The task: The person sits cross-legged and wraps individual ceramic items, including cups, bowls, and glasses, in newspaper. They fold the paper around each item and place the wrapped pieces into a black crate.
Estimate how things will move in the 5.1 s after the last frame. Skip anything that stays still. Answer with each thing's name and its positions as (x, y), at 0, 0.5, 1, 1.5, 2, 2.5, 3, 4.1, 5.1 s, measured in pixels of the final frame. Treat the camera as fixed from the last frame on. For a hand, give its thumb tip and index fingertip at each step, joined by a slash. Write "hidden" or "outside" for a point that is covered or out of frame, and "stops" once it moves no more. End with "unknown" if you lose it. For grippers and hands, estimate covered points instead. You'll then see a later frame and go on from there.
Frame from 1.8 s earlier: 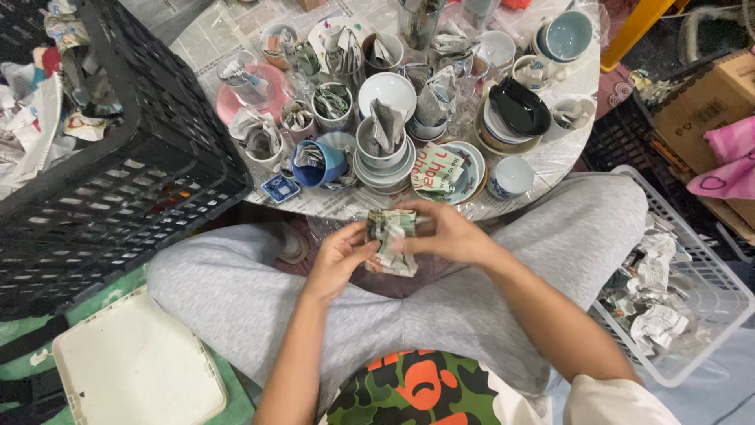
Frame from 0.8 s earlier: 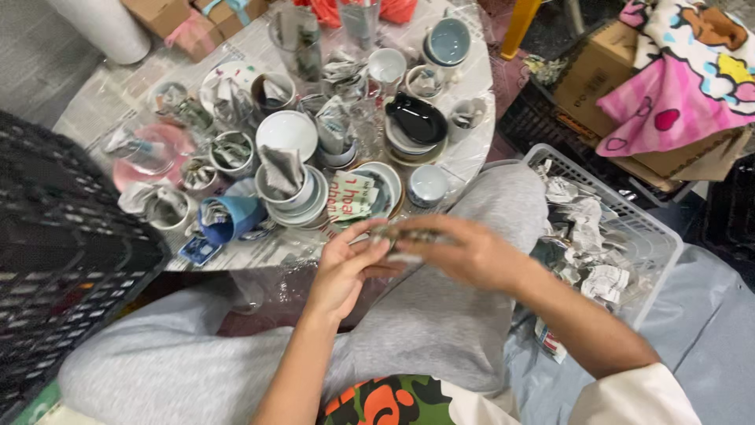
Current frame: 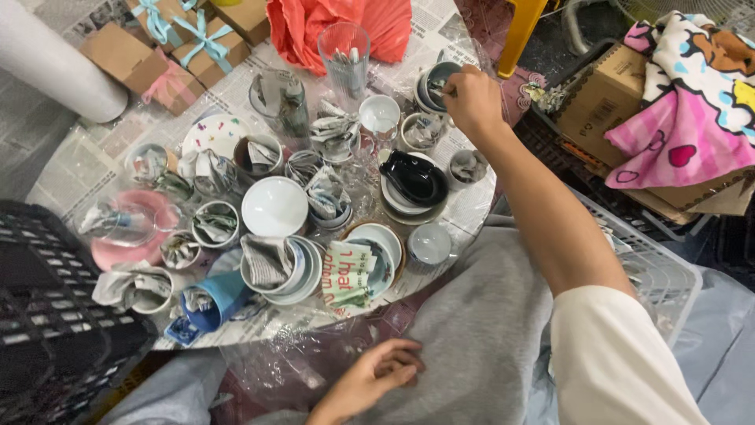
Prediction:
small folded newspaper wad: (438, 86) (436, 88) (436, 88) (435, 85) (427, 105) (415, 135) (395, 185) stops
blue ceramic cup: (215, 301) (215, 301) (215, 301) (215, 301) (215, 301) (215, 301) (215, 301) (213, 320) outside
newspaper sheet with red headline and blue panel: (197, 300) (197, 300) (197, 300) (197, 300) (197, 300) (197, 300) (197, 300) (204, 315) (292, 411)
left hand: (412, 372)/(419, 349) (412, 363)/(421, 351) (409, 360)/(419, 350) (407, 360)/(418, 348) (401, 356)/(414, 348) (394, 370)/(403, 353) (266, 388)/(271, 361) (234, 353)/(143, 332) outside
right hand: (449, 95)/(448, 90) (442, 99)/(442, 94) (446, 96)/(439, 94) (447, 102)/(430, 92) (444, 99)/(439, 98) (423, 86)/(420, 83) (385, 337)/(373, 331) outside outside

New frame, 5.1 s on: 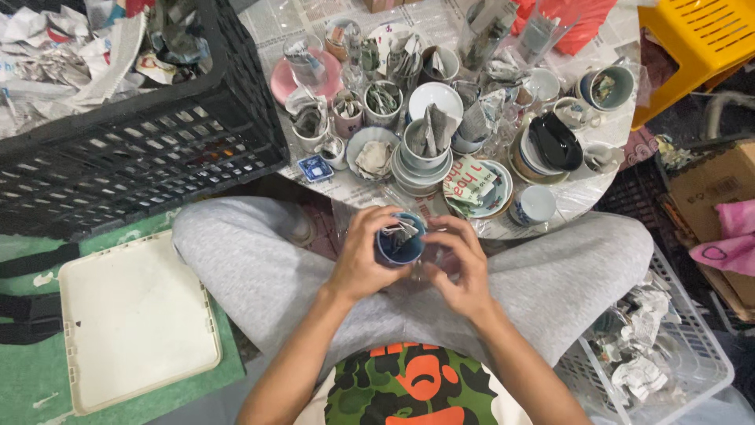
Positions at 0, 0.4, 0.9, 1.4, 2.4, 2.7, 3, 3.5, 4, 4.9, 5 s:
blue ceramic cup: (400, 241) (403, 245) (388, 198) stops
newspaper sheet with red headline and blue panel: (400, 231) (424, 228) (428, 227) (410, 244) (400, 262) (412, 250) (413, 252) (410, 248) (408, 250) (410, 246) (410, 242)
left hand: (417, 264)/(397, 218) (416, 265)/(398, 219) (410, 213)/(374, 177) (406, 218)/(372, 172) (397, 272)/(391, 239) (391, 283)/(394, 220) (394, 281)/(399, 233) (382, 264)/(389, 251) (405, 285)/(407, 266) (380, 261)/(342, 217) (385, 268)/(336, 219)
right hand: (422, 262)/(425, 237) (433, 241)/(441, 234) (442, 233)/(446, 226) (421, 241)/(423, 236) (430, 270)/(429, 256) (434, 261)/(433, 252) (432, 261)/(430, 253) (455, 250)/(459, 247) (449, 258)/(461, 246) (444, 259)/(447, 248) (446, 257)/(459, 251)

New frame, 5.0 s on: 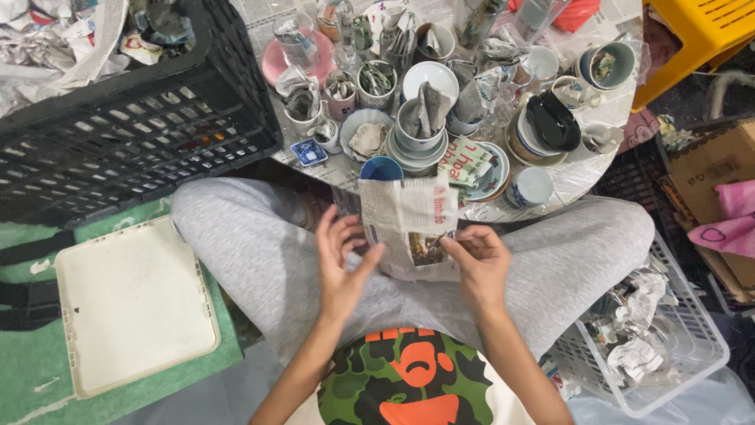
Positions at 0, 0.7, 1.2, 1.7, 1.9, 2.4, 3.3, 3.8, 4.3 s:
blue ceramic cup: (381, 172) (381, 172) (381, 172) (381, 172) (381, 172) (376, 177) (366, 199) (294, 298) (301, 289)
newspaper sheet with red headline and blue panel: (409, 228) (389, 261) (401, 258) (354, 255) (323, 271) (307, 269) (307, 296) (309, 275) (329, 267)
left hand: (385, 253)/(335, 204) (391, 287)/(348, 210) (358, 271)/(314, 215) (299, 272)/(292, 243) (272, 289)/(273, 270) (267, 286)/(269, 270) (243, 298)/(235, 292) (261, 281)/(256, 271) (274, 300)/(274, 278)
right hand: (446, 242)/(459, 236) (412, 264)/(408, 255) (425, 250)/(424, 246) (413, 237)/(425, 213) (397, 236)/(415, 189) (368, 209)/(377, 185) (395, 219)/(402, 216) (312, 284)/(321, 287) (308, 284)/(313, 283)

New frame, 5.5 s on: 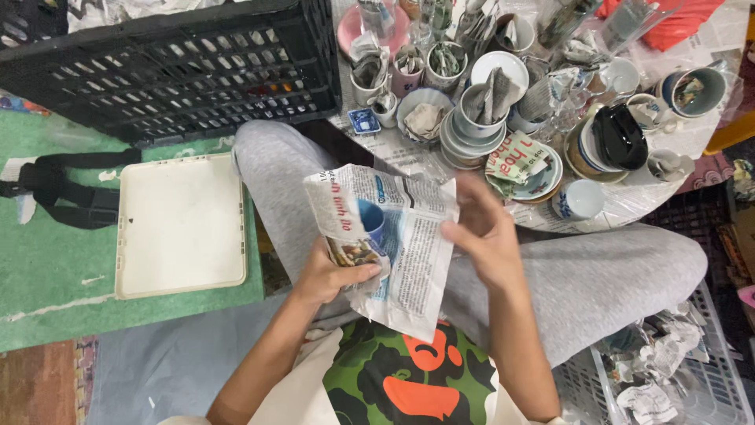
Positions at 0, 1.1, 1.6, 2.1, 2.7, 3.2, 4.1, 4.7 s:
blue ceramic cup: (369, 227) (385, 253) (398, 259) (442, 251) (441, 230) (442, 227) (417, 260) (410, 275)
newspaper sheet with red headline and blue panel: (387, 242) (389, 250) (397, 252) (441, 250) (442, 226) (442, 225) (413, 255) (404, 276)
left hand: (375, 272)/(371, 238) (408, 287)/(391, 233) (412, 283)/(397, 225) (438, 330)/(419, 243) (415, 241)/(410, 219) (392, 228)/(400, 232) (432, 304)/(419, 225) (424, 306)/(425, 255)
right hand: (443, 224)/(459, 188) (408, 264)/(419, 250) (381, 275)/(416, 260) (456, 217)/(470, 241) (457, 214)/(470, 222) (428, 229)/(451, 222) (401, 282)/(419, 266) (418, 254)/(412, 234)

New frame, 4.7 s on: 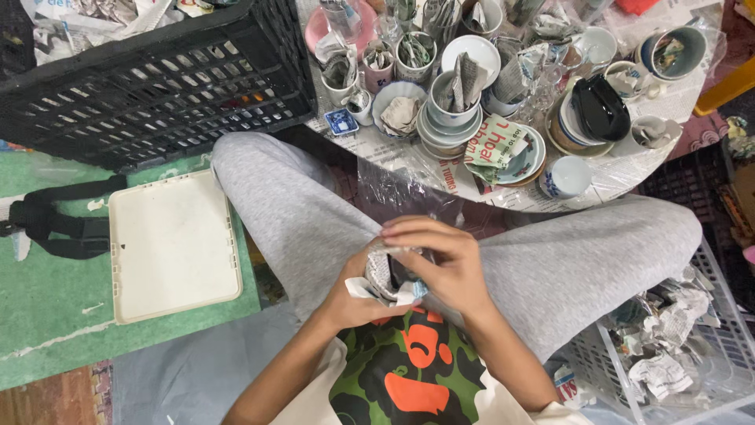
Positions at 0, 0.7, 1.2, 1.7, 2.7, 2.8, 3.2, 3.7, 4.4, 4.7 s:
blue ceramic cup: (389, 277) (395, 266) (391, 254) (399, 272) (417, 229) (417, 225) (430, 216) (442, 225) (418, 169) (403, 136)
newspaper sheet with red headline and blue panel: (387, 277) (395, 264) (391, 250) (398, 270) (417, 228) (417, 224) (430, 215) (442, 225) (418, 168) (403, 135)
left hand: (411, 305)/(408, 253) (369, 276)/(401, 237) (353, 246)/(380, 215) (374, 239)/(406, 219) (407, 213)/(412, 199) (397, 208)/(410, 196) (439, 217)/(441, 184) (432, 217)/(426, 182) (390, 166)/(407, 152) (379, 128)/(402, 118)
right hand: (397, 254)/(388, 236) (408, 281)/(399, 250) (407, 261)/(416, 257) (405, 257)/(412, 238) (448, 195)/(457, 198) (452, 190)/(461, 189) (468, 179)/(458, 199) (468, 186)/(472, 217) (438, 149)/(445, 164) (425, 112)/(434, 139)

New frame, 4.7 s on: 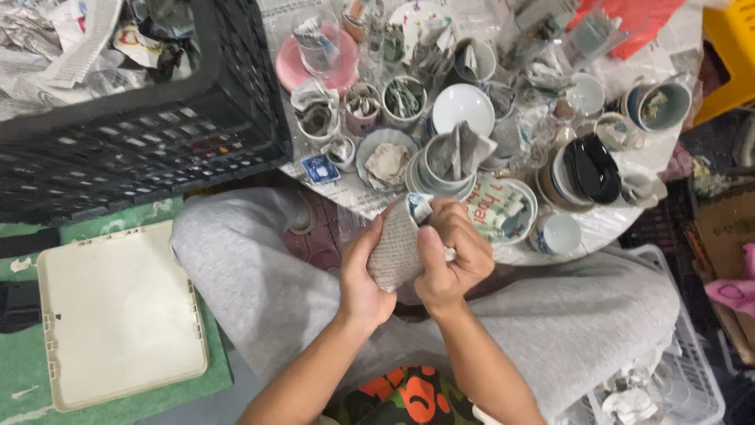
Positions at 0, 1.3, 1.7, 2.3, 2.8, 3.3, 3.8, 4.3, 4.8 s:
blue ceramic cup: (400, 243) outside outside outside outside outside stops
newspaper sheet with red headline and blue panel: (400, 242) outside outside outside outside stops
clear drinking glass: (316, 46) (316, 46) (316, 46) (316, 46) (316, 46) (316, 46) (323, 49) outside (403, 260)
crumpled gray-blue newspaper piece: (313, 38) (313, 38) (313, 38) (313, 38) (313, 38) (313, 38) (317, 40) outside (410, 262)
left hand: (371, 222)/(396, 207) (336, 42)/(388, 68) (355, 60)/(389, 71) (369, 83)/(394, 83) (366, 86)/(390, 81) (367, 87)/(388, 81) (368, 93)/(384, 84) (306, 91)/(361, 99) (369, 258)/(399, 245)
right hand: (427, 229)/(436, 252) outside outside outside outside outside (320, 51)/(315, 31) (333, 21)/outside (418, 332)/(408, 306)

